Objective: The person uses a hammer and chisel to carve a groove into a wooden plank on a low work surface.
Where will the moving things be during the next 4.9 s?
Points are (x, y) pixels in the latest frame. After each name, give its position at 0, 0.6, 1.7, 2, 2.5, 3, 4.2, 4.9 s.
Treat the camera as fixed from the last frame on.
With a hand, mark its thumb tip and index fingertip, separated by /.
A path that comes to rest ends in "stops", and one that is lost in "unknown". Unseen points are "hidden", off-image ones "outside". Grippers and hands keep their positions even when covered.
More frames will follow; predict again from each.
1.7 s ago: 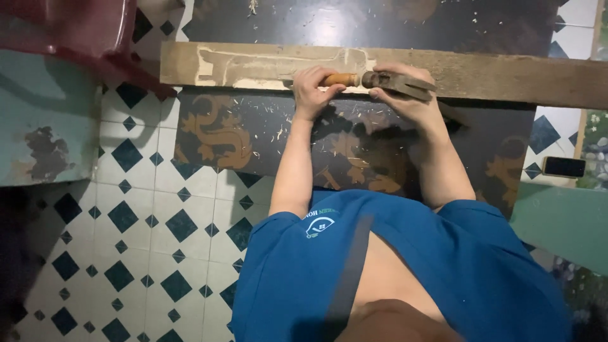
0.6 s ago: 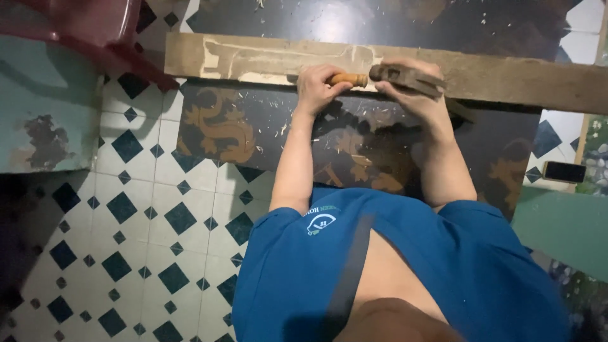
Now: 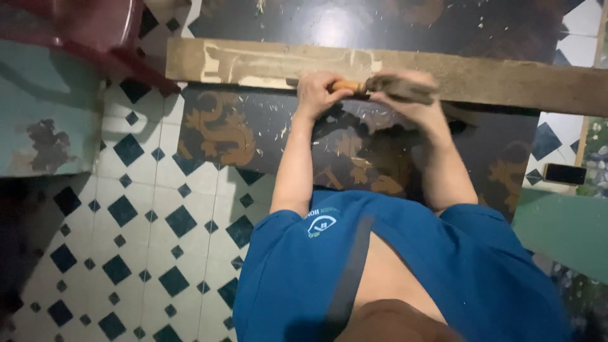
wooden-handled chisel: (329, 85) (330, 84) (326, 87) (326, 85) (314, 81) (320, 86) (325, 87) (326, 85)
claw hammer: (402, 88) (403, 93) (396, 90) (400, 88) (378, 88) (407, 98) (415, 108) (393, 100)
left hand: (353, 90)/(342, 81) (349, 89)/(341, 83) (349, 94)/(340, 86) (348, 89)/(338, 81) (339, 87)/(329, 81) (345, 91)/(336, 83) (351, 97)/(341, 83) (350, 96)/(340, 82)
right hand: (372, 98)/(378, 73) (370, 99)/(378, 77) (360, 101)/(365, 81) (366, 101)/(370, 79) (351, 104)/(354, 83) (379, 108)/(380, 87) (383, 114)/(388, 92) (364, 110)/(370, 87)

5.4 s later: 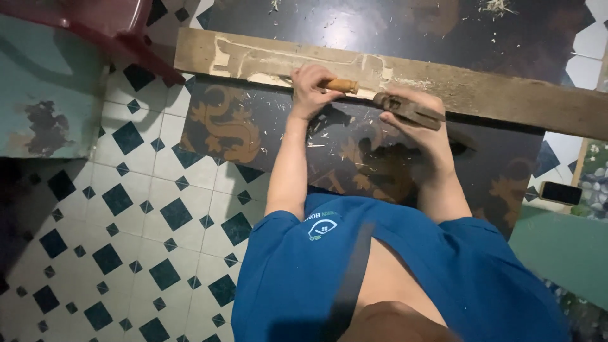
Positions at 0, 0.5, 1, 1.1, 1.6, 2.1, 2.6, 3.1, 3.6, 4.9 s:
wooden-handled chisel: (321, 83) (313, 76) (311, 79) (329, 89) (317, 77) (315, 78) (309, 74) (316, 76) (321, 77) (332, 91)
claw hammer: (409, 109) (413, 113) (409, 114) (409, 116) (399, 91) (394, 94) (381, 95) (391, 84) (378, 85) (398, 102)
left hand: (350, 93)/(337, 81) (339, 86)/(327, 74) (337, 88)/(330, 81) (350, 95)/(339, 87) (341, 87)/(331, 74) (339, 87)/(328, 73) (337, 86)/(324, 73) (340, 89)/(328, 73) (346, 87)/(333, 71) (354, 100)/(345, 85)
right hand: (376, 115)/(385, 92) (385, 121)/(393, 95) (382, 127)/(388, 100) (382, 128)/(388, 101) (367, 103)/(375, 77) (364, 105)/(374, 77) (350, 103)/(358, 77) (360, 94)/(370, 66) (352, 94)/(359, 67) (374, 108)/(383, 82)

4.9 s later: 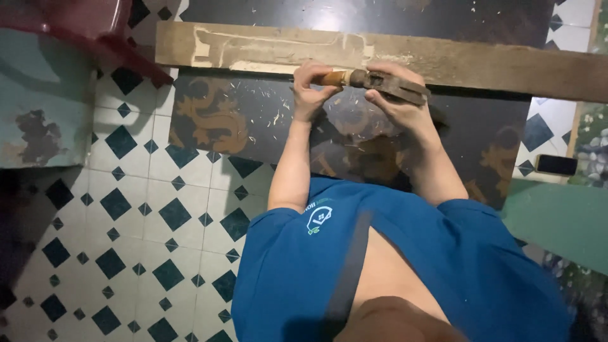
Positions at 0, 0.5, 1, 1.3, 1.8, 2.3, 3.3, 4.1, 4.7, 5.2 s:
wooden-handled chisel: (321, 79) (347, 63) (362, 66) (361, 74) (361, 69) (362, 75) (351, 72) (341, 68) stops
claw hammer: (389, 85) (411, 83) (436, 69) (418, 76) (435, 80) (438, 90) (427, 82) (422, 78) (410, 73) (419, 67)
left hand: (344, 86)/(333, 71) (358, 68)/(353, 52) (378, 80)/(378, 57) (381, 88)/(383, 69) (378, 82)/(380, 61) (384, 92)/(381, 69) (376, 84)/(371, 66) (344, 51)/(343, 72) (349, 49)/(352, 68) (351, 50)/(353, 70)
right hand: (365, 93)/(372, 65) (382, 89)/(394, 61) (411, 77)/(427, 47) (394, 81)/(407, 55) (410, 90)/(426, 61) (406, 90)/(429, 66) (398, 84)/(408, 60) (391, 86)/(403, 57) (376, 81)/(384, 54) (385, 79)/(390, 54)

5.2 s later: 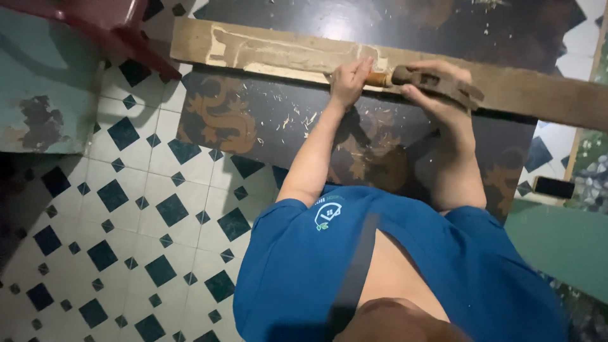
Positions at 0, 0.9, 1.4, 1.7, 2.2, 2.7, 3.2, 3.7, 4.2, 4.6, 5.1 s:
wooden-handled chisel: (359, 78) (358, 81) (347, 77) (349, 78) (346, 81) (343, 80) (345, 81) (362, 79) (361, 81) (357, 77) (374, 85)
claw hammer: (435, 83) (428, 88) (425, 88) (414, 87) (417, 93) (430, 88) (412, 93) (431, 103) (440, 102) (432, 103) (448, 111)
left hand: (368, 61)/(367, 80) (369, 64)/(365, 85) (354, 59)/(346, 83) (354, 58)/(351, 78) (352, 60)/(346, 82) (353, 61)/(348, 81) (354, 63)/(346, 81) (370, 60)/(365, 84) (370, 64)/(364, 84) (368, 60)/(365, 82) (380, 66)/(376, 86)
right hand: (401, 91)/(408, 68) (397, 98)/(404, 76) (393, 100)/(399, 75) (381, 98)/(386, 74) (384, 102)/(389, 77) (395, 98)/(402, 72) (377, 102)/(385, 78) (397, 112)/(406, 86) (406, 109)/(415, 84) (398, 110)/(408, 86) (418, 117)/(430, 91)

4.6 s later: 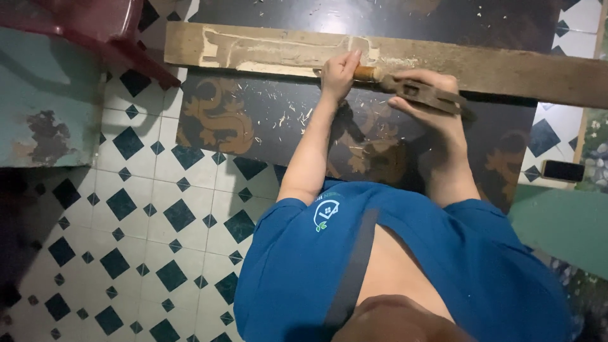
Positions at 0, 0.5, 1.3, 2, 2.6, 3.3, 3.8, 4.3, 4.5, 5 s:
wooden-handled chisel: (349, 72) (366, 79) (374, 82) (376, 81) (371, 81) (352, 75) (349, 76) (357, 79) (357, 76) (351, 77)
claw hammer: (423, 93) (439, 100) (439, 103) (449, 93) (438, 88) (428, 82) (414, 84) (430, 93) (436, 92) (412, 87)
left hand: (358, 54)/(357, 76) (370, 59)/(368, 79) (376, 59)/(376, 81) (384, 63)/(381, 80) (382, 61)/(377, 82) (358, 55)/(357, 76) (359, 56)/(354, 77) (363, 57)/(361, 80) (360, 55)/(360, 75) (357, 56)/(360, 76)
right hand: (390, 103)/(398, 77) (410, 108)/(420, 82) (406, 106)/(417, 82) (418, 101)/(430, 75) (405, 102)/(412, 75) (395, 97)/(401, 71) (380, 97)/(386, 70) (400, 102)/(407, 76) (401, 103)/(408, 76) (380, 98)/(386, 73)

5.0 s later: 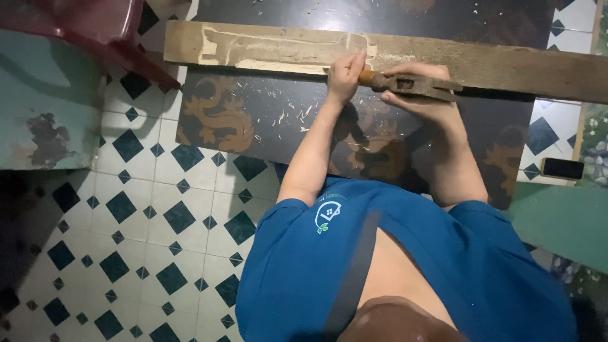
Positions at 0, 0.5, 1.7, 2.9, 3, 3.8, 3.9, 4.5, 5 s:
wooden-handled chisel: (354, 75) (346, 76) (339, 77) (330, 75) (332, 75) (329, 82) (329, 78) (339, 86) (337, 80)
claw hammer: (416, 85) (410, 84) (411, 85) (412, 79) (408, 82) (407, 91) (395, 89) (406, 87) (413, 89)
left hand: (361, 54)/(363, 74) (354, 59)/(350, 78) (344, 53)/(340, 75) (335, 52)/(336, 73) (335, 51)/(337, 75) (332, 57)/(338, 79) (331, 56)/(337, 79) (345, 67)/(342, 84) (342, 60)/(343, 75)
right hand: (384, 97)/(390, 72) (379, 100)/(383, 72) (378, 89)/(380, 69) (374, 87)/(379, 63) (370, 90)/(374, 67) (370, 96)/(371, 72) (366, 96)/(366, 74) (376, 100)/(382, 70) (378, 93)/(391, 70)

